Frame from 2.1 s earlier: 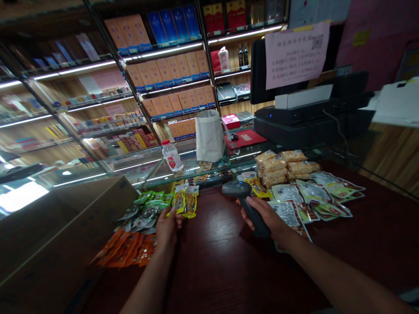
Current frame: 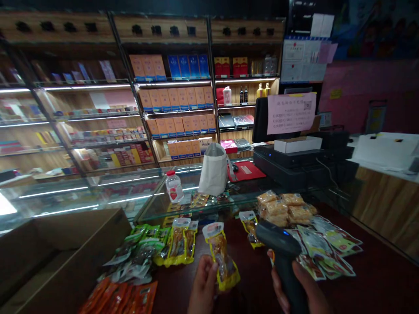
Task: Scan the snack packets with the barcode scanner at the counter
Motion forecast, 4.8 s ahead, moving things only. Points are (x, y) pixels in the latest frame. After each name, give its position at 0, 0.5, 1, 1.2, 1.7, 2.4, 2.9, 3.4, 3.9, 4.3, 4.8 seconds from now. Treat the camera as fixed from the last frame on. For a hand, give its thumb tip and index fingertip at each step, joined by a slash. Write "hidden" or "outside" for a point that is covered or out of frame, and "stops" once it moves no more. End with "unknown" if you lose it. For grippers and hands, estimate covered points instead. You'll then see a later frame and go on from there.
black handheld barcode scanner: (282, 250) outside outside outside outside outside outside outside outside outside outside
yellow snack packet: (221, 256) (209, 300) outside outside (184, 254) (181, 241) (179, 240) (182, 245) stops
left hand: (219, 262)/(216, 269) (205, 313)/outside outside outside (185, 261)/(175, 267) (175, 245)/(174, 245) (169, 257)/(162, 263) (168, 260)/(166, 265) (172, 274)/(169, 276) (250, 251)/(245, 243) (250, 238)/(242, 232)
right hand: (290, 258)/(274, 260) outside outside outside outside outside outside outside outside outside outside

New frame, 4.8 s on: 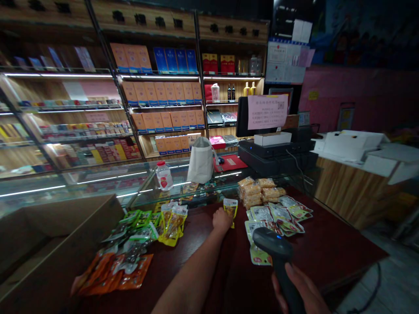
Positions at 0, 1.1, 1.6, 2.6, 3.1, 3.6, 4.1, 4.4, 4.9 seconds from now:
black handheld barcode scanner: (276, 251) (256, 259) (243, 257) (253, 264) (260, 264) (263, 265) (309, 248) (319, 255) (309, 251)
yellow snack packet: (230, 211) (202, 252) (198, 252) (169, 221) (171, 222) (169, 222) (169, 218) stops
pale green and white snack pouch: (258, 245) (258, 245) (258, 245) (258, 245) (258, 245) (258, 245) (258, 245) (267, 242) (254, 248)
left hand: (230, 217)/(225, 213) (207, 268)/(201, 268) (200, 268)/(198, 268) (166, 224)/(165, 224) (166, 224)/(164, 227) (165, 222)/(159, 226) (241, 244)/(237, 241) (261, 246)/(248, 242) (243, 252)/(239, 253)
right hand: (285, 261)/(275, 286) (262, 270)/(250, 272) (249, 269)/(246, 291) (260, 279)/(251, 289) (268, 279)/(255, 277) (271, 278)/(258, 279) (315, 257)/(299, 257) (326, 266)/(308, 266) (316, 263)/(298, 260)

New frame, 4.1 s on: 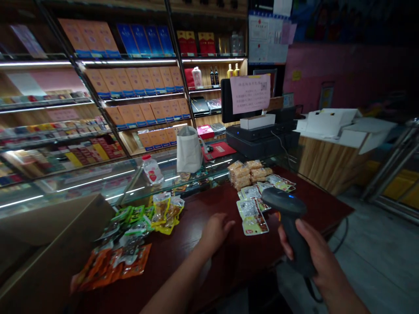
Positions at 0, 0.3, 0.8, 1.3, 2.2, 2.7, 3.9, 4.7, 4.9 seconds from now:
black handheld barcode scanner: (287, 213) (296, 217) (288, 215) (254, 229) (240, 244) (238, 241) (304, 216) (295, 216) (279, 217)
pale green and white snack pouch: (252, 217) (252, 215) (240, 221) (217, 229) (199, 237) (164, 264) (161, 251) stops
pale green and white snack pouch: (251, 195) (251, 195) (251, 195) (251, 195) (251, 195) (251, 195) (253, 198) (243, 214) (228, 221)
left hand: (232, 221)/(229, 220) (251, 221)/(240, 219) (235, 228)/(232, 230) (218, 244)/(216, 247) (201, 252)/(198, 256) (159, 276)/(154, 282) (249, 208)/(244, 206) (237, 218)/(233, 223) (225, 233)/(220, 233)
right hand: (292, 219)/(280, 222) (301, 224)/(287, 228) (293, 223)/(280, 224) (259, 239)/(252, 244) (247, 254)/(240, 262) (244, 250)/(236, 254) (309, 224)/(294, 228) (299, 222)/(287, 225) (284, 224)/(273, 227)

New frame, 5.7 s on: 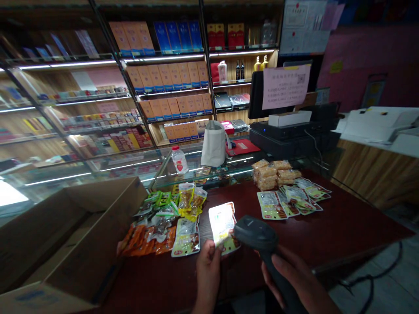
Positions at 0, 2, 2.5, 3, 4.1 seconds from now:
black handheld barcode scanner: (260, 240) hidden (363, 234) (349, 224) (273, 241)
pale green and white snack pouch: (225, 229) (191, 229) stops
pale green and white snack pouch: (271, 205) (271, 205) (271, 200) (270, 201) (231, 232)
left hand: (223, 245)/(219, 252) (221, 231)/(217, 225) (271, 204)/(257, 202) (260, 206)/(258, 204) (229, 249)/(227, 252)

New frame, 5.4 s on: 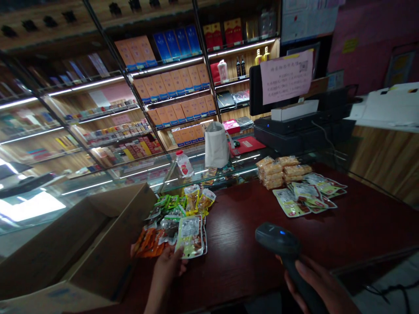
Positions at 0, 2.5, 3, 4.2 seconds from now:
black handheld barcode scanner: (282, 247) (308, 231) (285, 242) (265, 260)
pale green and white snack pouch: (291, 202) (236, 222) (225, 231) (223, 233)
left hand: (186, 244)/(180, 251) (243, 239)/(237, 233) (233, 249)/(231, 252) (223, 252)/(225, 256)
right hand: (297, 259)/(288, 282) (322, 244)/(300, 244) (297, 255)/(282, 261) (277, 277)/(273, 294)

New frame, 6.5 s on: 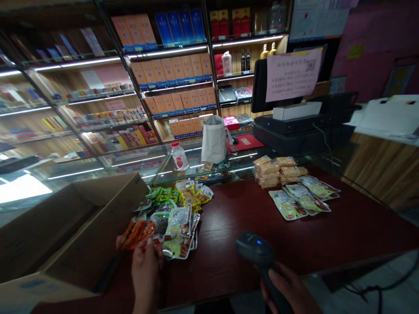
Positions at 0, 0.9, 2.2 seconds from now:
black handheld barcode scanner: (259, 256) (319, 234) (293, 243)
pale green and white snack pouch: (287, 204) (288, 199) (236, 247)
left hand: (155, 236)/(155, 242) (292, 218)/(287, 197) (233, 252)/(224, 239)
right hand: (269, 267)/(262, 283) (332, 246)/(312, 255) (303, 255)/(286, 254)

